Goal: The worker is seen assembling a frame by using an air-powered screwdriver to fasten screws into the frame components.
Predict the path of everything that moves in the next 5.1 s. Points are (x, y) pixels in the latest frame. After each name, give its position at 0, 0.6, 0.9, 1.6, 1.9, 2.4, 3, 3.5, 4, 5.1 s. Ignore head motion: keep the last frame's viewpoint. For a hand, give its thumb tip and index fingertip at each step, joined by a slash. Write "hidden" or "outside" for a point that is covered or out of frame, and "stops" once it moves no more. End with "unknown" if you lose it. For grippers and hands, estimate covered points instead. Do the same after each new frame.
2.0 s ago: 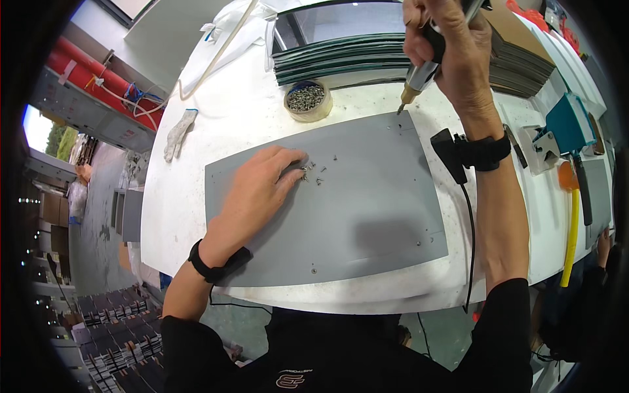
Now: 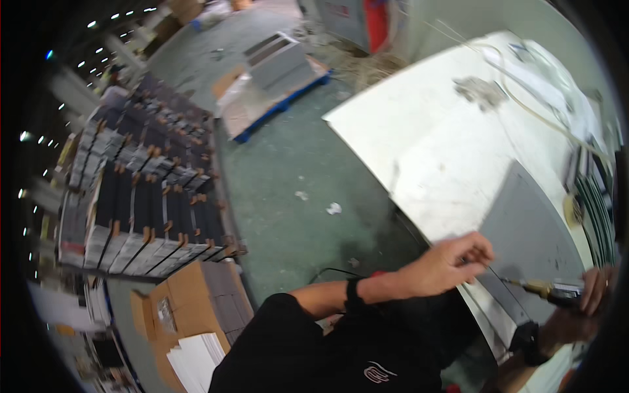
air-powered screwdriver: hidden (562, 267) (557, 263) (556, 265) (567, 252) (568, 245) (573, 238) (600, 263) hidden (613, 224)
small metal screw: hidden (453, 265) (452, 264) (452, 265) (462, 258) (468, 255) (476, 256) (480, 255) stops
left hand: (474, 268)/(481, 256) (465, 266)/(471, 250) (464, 263)/(469, 247) (465, 264)/(471, 248) (470, 258)/(480, 247) (461, 259)/(477, 246) (454, 271)/(468, 251) (471, 263)/(481, 248) (556, 248)/(557, 245) (534, 217)/(534, 212)

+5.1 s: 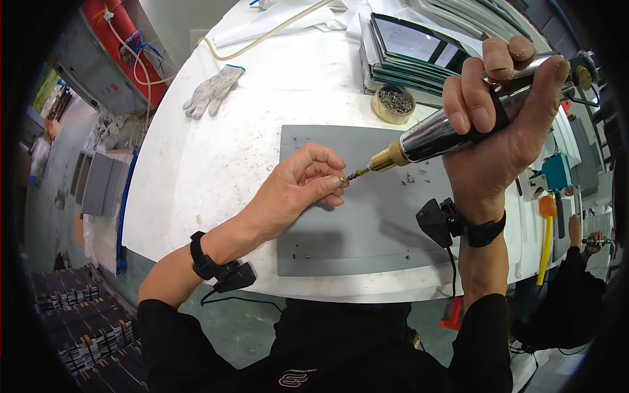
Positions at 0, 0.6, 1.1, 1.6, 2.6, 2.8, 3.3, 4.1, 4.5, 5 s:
air-powered screwdriver: (470, 116) (444, 112) (412, 98) (327, 74) (311, 89) (309, 93) (452, 103) (508, 146) (452, 129) (422, 124)
small metal screw: (344, 179) (343, 177) (337, 171) (312, 138) (309, 140) (307, 142) (308, 140) stops
left hand: (338, 178)/(339, 169) (328, 177)/(330, 165) (321, 170)/(324, 161) (299, 141)/(304, 129) (293, 166)/(300, 139) (293, 167)/(299, 139) (351, 181)/(353, 166) (383, 191)/(383, 185) (330, 204)/(320, 194) (318, 202)/(309, 192)
right hand: (568, 80)/(516, 57) (552, 63)/(493, 40) (512, 35)/(448, 23) outside/(306, 29) (287, 23)/(291, 56) (276, 37)/(290, 67) (530, 33)/(485, 38) (568, 122)/(533, 100) (540, 75)/(492, 71) (510, 63)/(455, 59)

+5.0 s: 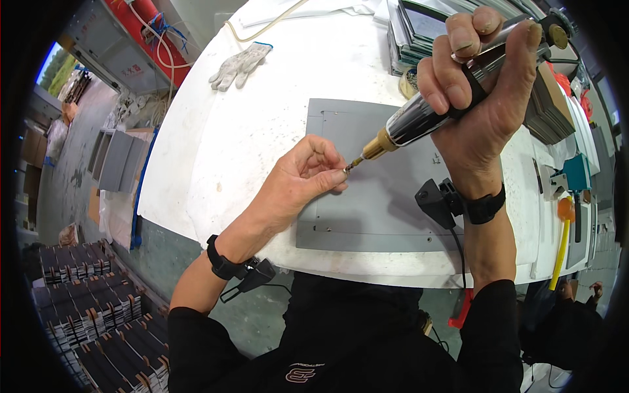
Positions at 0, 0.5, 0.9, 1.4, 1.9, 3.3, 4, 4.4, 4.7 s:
air-powered screwdriver: (452, 93) (363, 54) (350, 54) (331, 58) (428, 69) (481, 127) (442, 114) (375, 108) (350, 114)
small metal screw: (345, 171) (326, 127) (327, 120) (324, 121) (325, 121) (325, 121) (325, 121) hidden hidden
small metal screw: hidden hidden hidden hidden hidden (324, 182) (329, 185) (325, 161) (326, 157)
left hand: (343, 173)/(335, 163) (320, 130)/(320, 118) (315, 126)/(319, 113) (323, 137)/(317, 106) (331, 133)/(335, 102) (326, 191)/(318, 179) (326, 192)/(322, 177) (316, 175)/(317, 159) (311, 172)/(314, 154)
right hand: (533, 42)/(482, 32) outside/(341, 9) outside/(327, 19) (289, 13)/(303, 44) outside (577, 76)/(525, 55) (532, 51)/(474, 43) (364, 3)/(341, 54) (322, 16)/(315, 60)

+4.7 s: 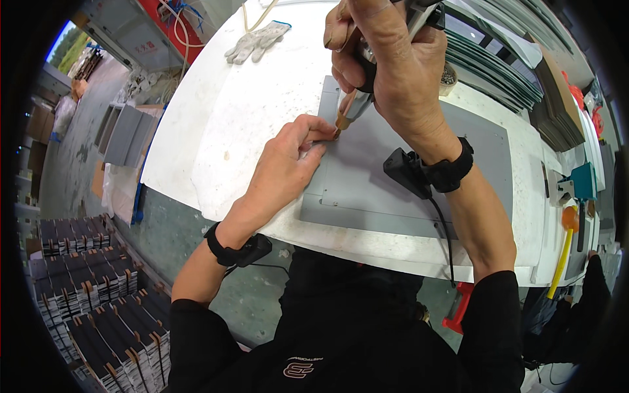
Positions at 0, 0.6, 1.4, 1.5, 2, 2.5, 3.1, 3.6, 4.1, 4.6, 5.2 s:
air-powered screwdriver: (369, 74) (348, 77) (532, 108) (542, 123) (551, 144) (524, 147) (457, 131) (403, 127) (343, 133) (337, 97) (564, 159)
small metal screw: hidden hidden hidden hidden hidden (355, 169) (332, 196) (326, 186) (318, 196) hidden hidden
left hand: (321, 146)/(326, 129) (326, 157)/(323, 119) (404, 152)/(409, 138) (429, 149)/(432, 141) (437, 146)/(435, 141) (350, 169)/(344, 164) (329, 200)/(322, 180) (323, 192)/(320, 179) (309, 189)/(319, 176) (298, 184)/(310, 163) (438, 142)/(444, 134)
right hand: outside/(338, 22) (310, 13)/(318, 51) unknown

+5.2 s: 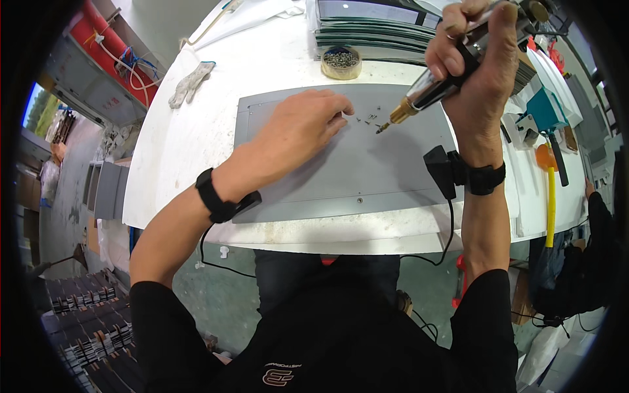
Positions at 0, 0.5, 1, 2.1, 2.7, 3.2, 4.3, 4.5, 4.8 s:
air-powered screwdriver: (452, 71) (470, 67) (421, 31) (372, 20) (358, 29) (366, 32) (467, 104) (459, 105) (452, 106)
small metal screw: hidden hidden (343, 122) (343, 109) (344, 92) (345, 95) hidden hidden hidden
left hand: (339, 121)/(345, 112) (356, 123)/(354, 118) (344, 102)/(339, 97) (336, 96)/(339, 89) (330, 105)/(336, 84) (339, 109)/(341, 90) (351, 176)/(345, 169) stops
right hand: (523, 10)/(472, 11) (526, 34)/(476, 23) outside outside outside/(343, 17) outside/(350, 7) (534, 54)/(497, 40) (524, 54)/(487, 44) (517, 57)/(481, 49)

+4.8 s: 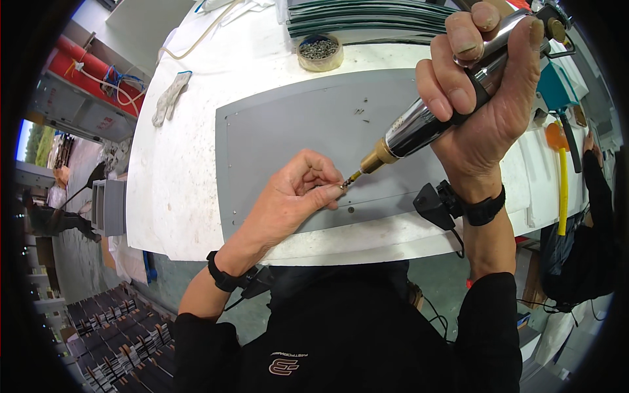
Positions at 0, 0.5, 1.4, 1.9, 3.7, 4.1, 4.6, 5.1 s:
air-powered screwdriver: (447, 103) (447, 107) (426, 99) (391, 104) (538, 131) (532, 133) (538, 133) (544, 137)
small metal screw: (343, 187) (348, 187) (351, 201) hidden (358, 202) (358, 202) (358, 202) hidden
left hand: (337, 187)/(334, 178) (341, 190)/(337, 181) (340, 199)/(344, 188) (332, 192)/(338, 181) (381, 133)/(383, 124) (420, 163)/(419, 147) (422, 168)/(421, 148) (430, 169)/(429, 151)
right hand: (529, 35)/(481, 25) (527, 31)/(460, 25) (354, 101)/(330, 107) (306, 191)/(333, 142) (589, 126)/(561, 99) (587, 127)/(568, 103) (590, 130)/(570, 105) (595, 136)/(569, 110)

